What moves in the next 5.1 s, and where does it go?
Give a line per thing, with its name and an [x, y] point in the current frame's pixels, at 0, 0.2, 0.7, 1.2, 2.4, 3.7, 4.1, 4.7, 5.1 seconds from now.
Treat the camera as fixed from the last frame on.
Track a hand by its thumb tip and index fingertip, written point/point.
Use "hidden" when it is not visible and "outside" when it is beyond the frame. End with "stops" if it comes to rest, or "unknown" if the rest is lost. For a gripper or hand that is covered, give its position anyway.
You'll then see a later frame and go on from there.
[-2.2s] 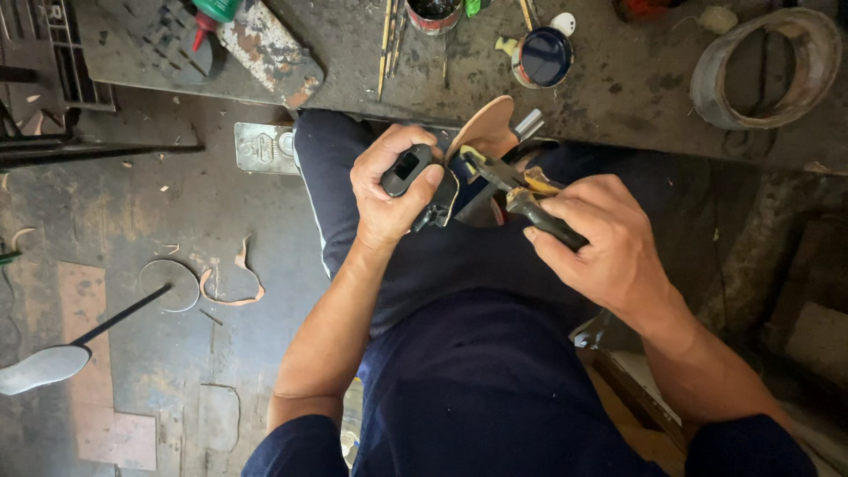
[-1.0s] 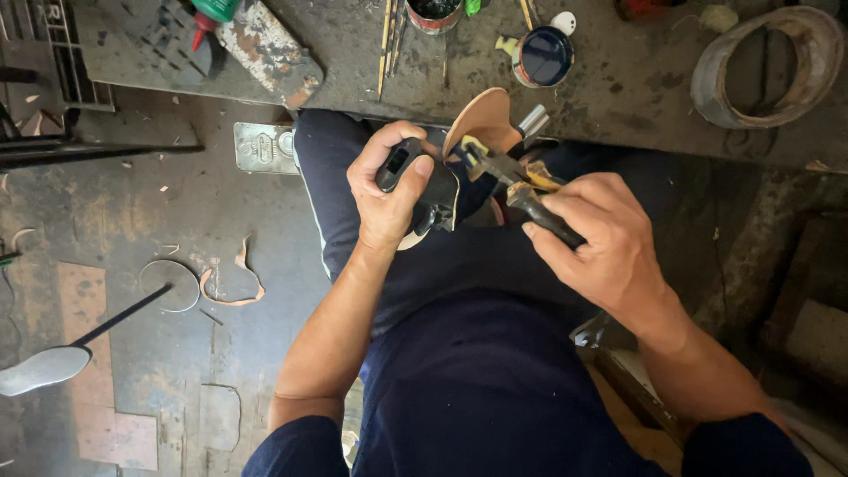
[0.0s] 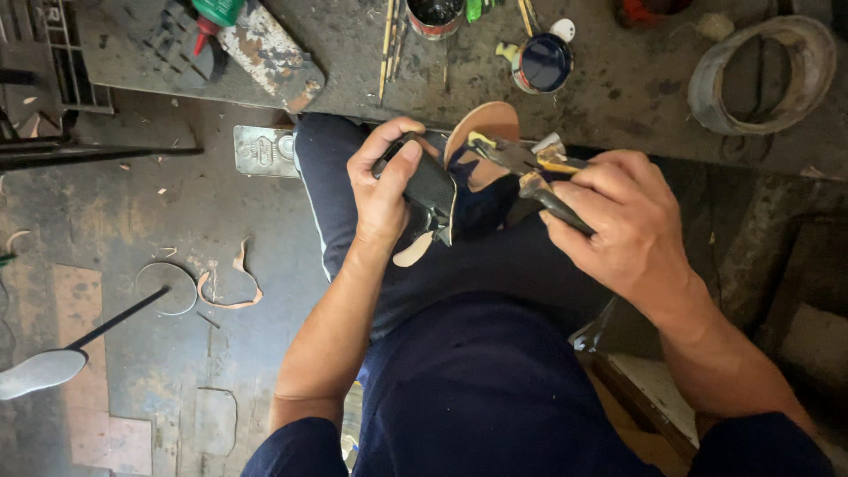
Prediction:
pistol form in a leather holster: [457, 182] [462, 186] [464, 190] [465, 190] [467, 187] [472, 169] [469, 172] [461, 177] [469, 171]
black and yellow pliers gripping a small sponge: [534, 171] [526, 179] [530, 181] [537, 167] [555, 177] [551, 182] [558, 175] [575, 167] [564, 182]
left hand: [420, 146]/[424, 131] [419, 142]/[431, 127] [424, 140]/[436, 128] [418, 137]/[434, 128] [421, 143]/[432, 125] [449, 160]/[446, 138] [458, 164]/[455, 143] [413, 148]/[419, 124] [419, 142]/[421, 119]
right hand: [544, 202]/[550, 194] [535, 208]/[543, 198] [547, 211]/[549, 203] [544, 192]/[554, 185] [559, 217]/[568, 201] [558, 216]/[568, 206] [567, 198]/[581, 194] [588, 196]/[594, 186] [575, 211]/[583, 204]

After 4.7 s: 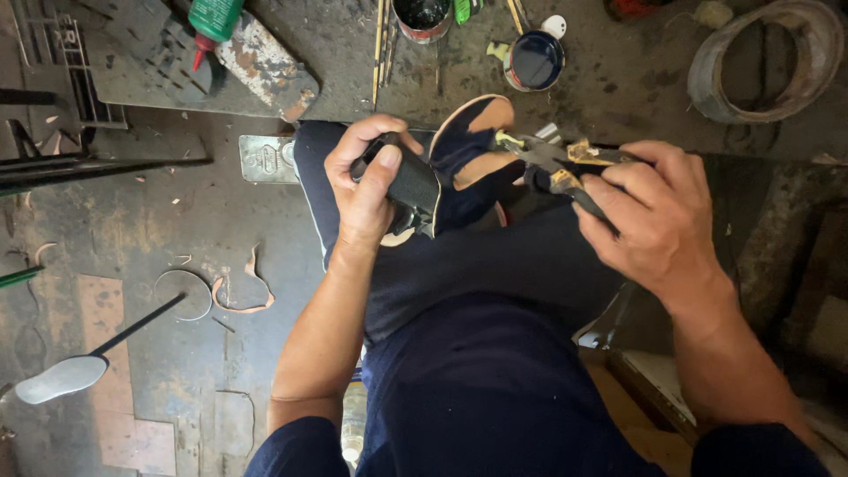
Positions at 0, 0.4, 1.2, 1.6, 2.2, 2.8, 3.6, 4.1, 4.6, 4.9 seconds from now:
pistol form in a leather holster: [445, 179] [453, 172] [445, 164] [422, 160] [419, 153] [441, 158] [435, 162] [435, 162] [438, 164] [441, 170]
black and yellow pliers gripping a small sponge: [563, 164] [552, 179] [527, 193] [591, 81] [583, 85] [521, 169] [542, 155] [552, 160] [555, 161] [542, 173]
left hand: [396, 153]/[402, 129] [401, 147]/[404, 124] [392, 138]/[395, 116] [342, 131]/[351, 119] [335, 125]/[348, 113] [366, 124]/[376, 111] [363, 128]/[373, 114] [364, 131]/[375, 115] [369, 133]/[380, 117] [396, 145]/[400, 126]
right hand: [578, 193]/[582, 182] [565, 208]/[572, 201] [538, 223]/[540, 212] [588, 123]/[602, 107] [584, 124]/[600, 110] [531, 204]/[536, 190] [547, 192]/[554, 177] [557, 196]/[568, 182] [564, 194]/[570, 184] [551, 205]/[559, 197]

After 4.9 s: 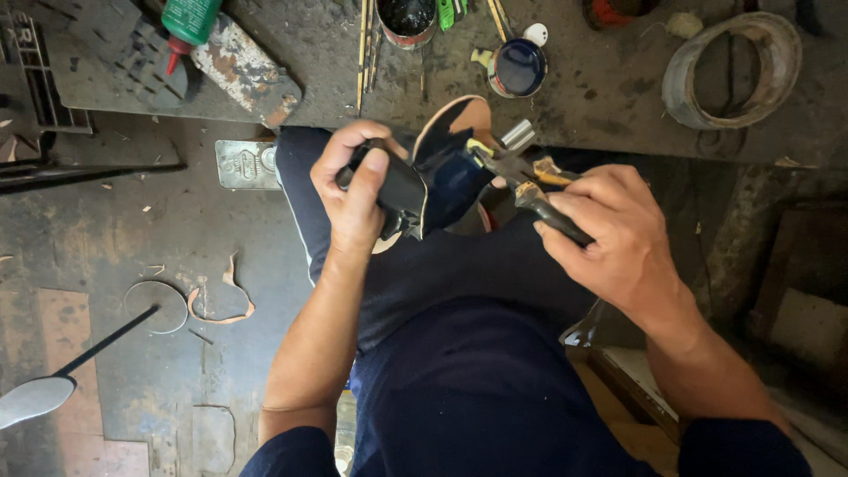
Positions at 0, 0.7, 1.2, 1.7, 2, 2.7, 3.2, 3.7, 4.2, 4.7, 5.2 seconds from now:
black and yellow pliers gripping a small sponge: [530, 180] [544, 170] [557, 157] [553, 157] [556, 153] [538, 152] [557, 151] [546, 142] [575, 116] [556, 93] [565, 113]
left hand: [385, 154]/[388, 135] [399, 161]/[401, 143] [406, 162]/[404, 145] [390, 155]/[392, 136] [379, 146]/[384, 130] [366, 138]/[377, 127] [364, 134]/[378, 125] [369, 141]/[382, 129] [360, 142]/[376, 125] [348, 140]/[362, 126] [359, 133]/[373, 120]
right hand: [539, 212]/[546, 204] [559, 199]/[560, 194] [576, 183]/[580, 181] [571, 187]/[574, 180] [575, 180]/[579, 175] [551, 187]/[554, 171] [563, 184]/[572, 173] [544, 185]/[561, 168] [572, 157]/[590, 140] [551, 131]/[567, 117] [560, 155]/[581, 137]

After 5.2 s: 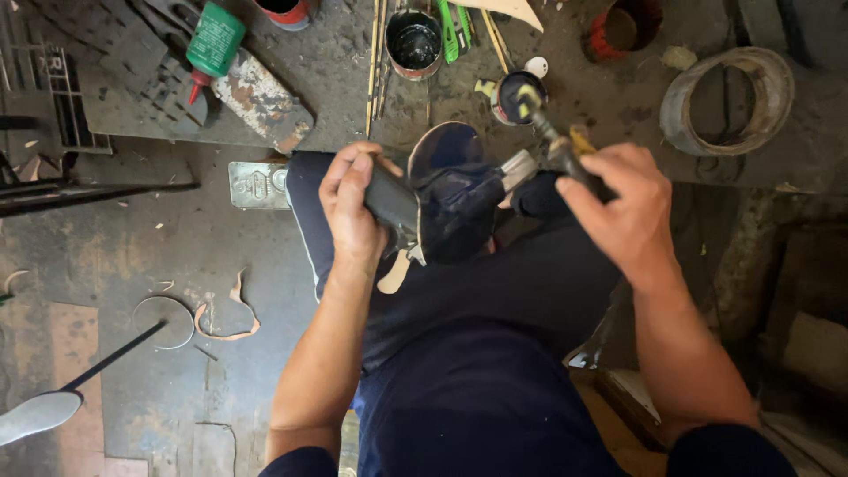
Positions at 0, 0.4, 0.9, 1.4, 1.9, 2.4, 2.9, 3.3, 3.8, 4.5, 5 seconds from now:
black and yellow pliers gripping a small sponge: [564, 143] [501, 201] [526, 192] [538, 171] [514, 206] [506, 214] [538, 202] [543, 197] [561, 192] [549, 192] [557, 176]
left hand: [368, 162]/[381, 149] [387, 164]/[399, 155] [386, 168]/[398, 157] [388, 170]/[401, 159] [405, 178]/[414, 161] [414, 177]/[420, 161] [397, 174]/[408, 160] [392, 174]/[403, 160] [390, 172]/[400, 159] [384, 169]/[396, 157] [381, 167]/[395, 156]
right hand: [560, 183]/[580, 166] [509, 233]/[514, 222] [522, 228]/[538, 211] [533, 208]/[551, 193] [523, 236]/[529, 228] [520, 243]/[525, 236] [544, 233]/[553, 226] [554, 230]/[562, 222] [571, 224]/[578, 214] [564, 220]/[570, 213] [564, 211]/[575, 199]

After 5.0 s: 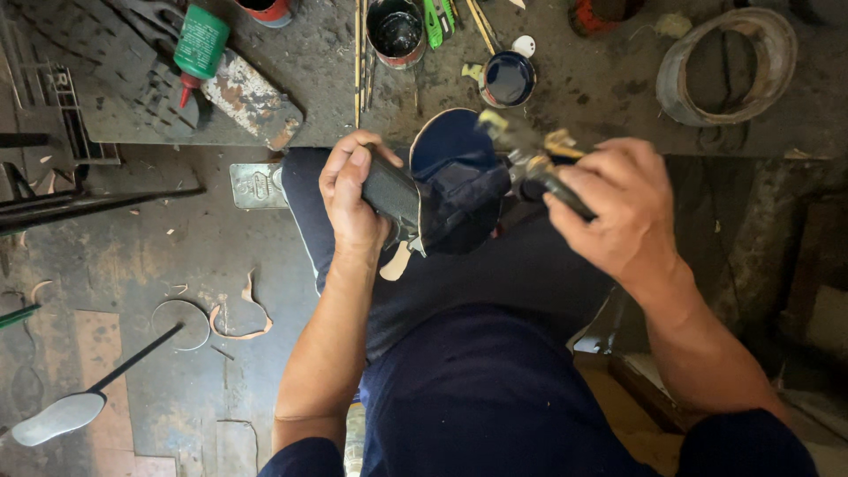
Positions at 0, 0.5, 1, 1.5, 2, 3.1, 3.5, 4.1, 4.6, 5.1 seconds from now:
pistol form in a leather holster: [439, 188] [440, 191] [442, 194] [440, 190] [436, 186] [439, 182] [435, 180] [427, 175] stops
black and yellow pliers gripping a small sponge: [543, 154] [542, 151] [499, 170] [531, 163] [548, 165] [523, 186] [552, 173] [525, 185] [505, 212] [515, 194]
left hand: [364, 154]/[378, 143] [366, 153]/[382, 140] [377, 155]/[392, 144] [366, 152]/[381, 141] [376, 162]/[387, 148] [399, 179]/[396, 159] [389, 177]/[390, 158] [371, 169]/[375, 150] [369, 162]/[375, 145] [366, 163]/[371, 143]
right hand: [552, 189]/[562, 176] [546, 187]/[553, 174] [510, 201]/[515, 189] [540, 194]/[549, 183] [553, 204]/[567, 186] [529, 222]/[537, 210] [557, 204]/[566, 191] [531, 222]/[540, 206] [508, 247]/[519, 230] [518, 231]/[531, 215]

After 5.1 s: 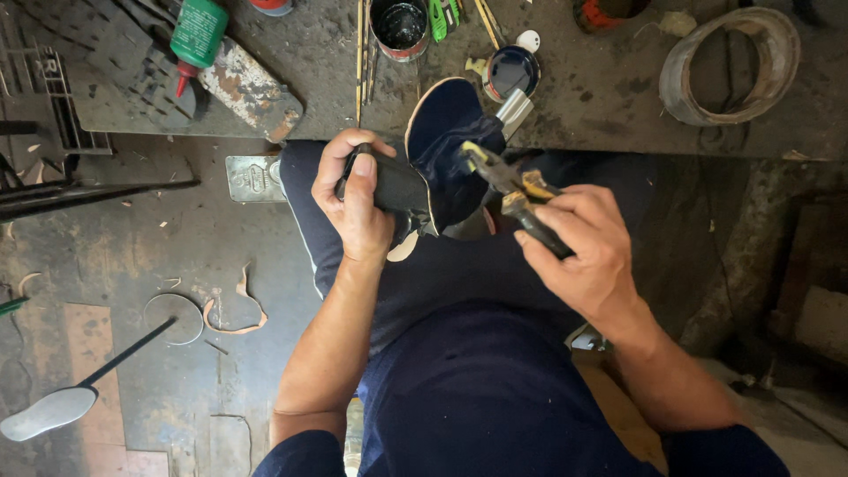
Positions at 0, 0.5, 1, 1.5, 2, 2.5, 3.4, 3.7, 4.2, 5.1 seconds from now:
black and yellow pliers gripping a small sponge: [518, 192] [536, 189] [499, 209] [555, 176] [501, 212] [507, 205] [509, 210] [492, 228] [550, 183] [555, 182]
left hand: [369, 159]/[374, 138] [361, 150]/[369, 134] [353, 149]/[363, 133] [353, 145]/[364, 132] [353, 140]/[365, 128] [350, 141]/[362, 129] [349, 141]/[361, 130] [353, 141]/[366, 129] [346, 139]/[359, 129] [344, 136]/[359, 130]
right hand: [520, 229]/[534, 213] [533, 228]/[549, 213] [500, 245]/[511, 228] [545, 213]/[564, 200] [502, 247]/[513, 231] [506, 240]/[520, 223] [509, 246]/[523, 229] [496, 258]/[506, 243] [545, 220]/[564, 205] [546, 217]/[566, 205]

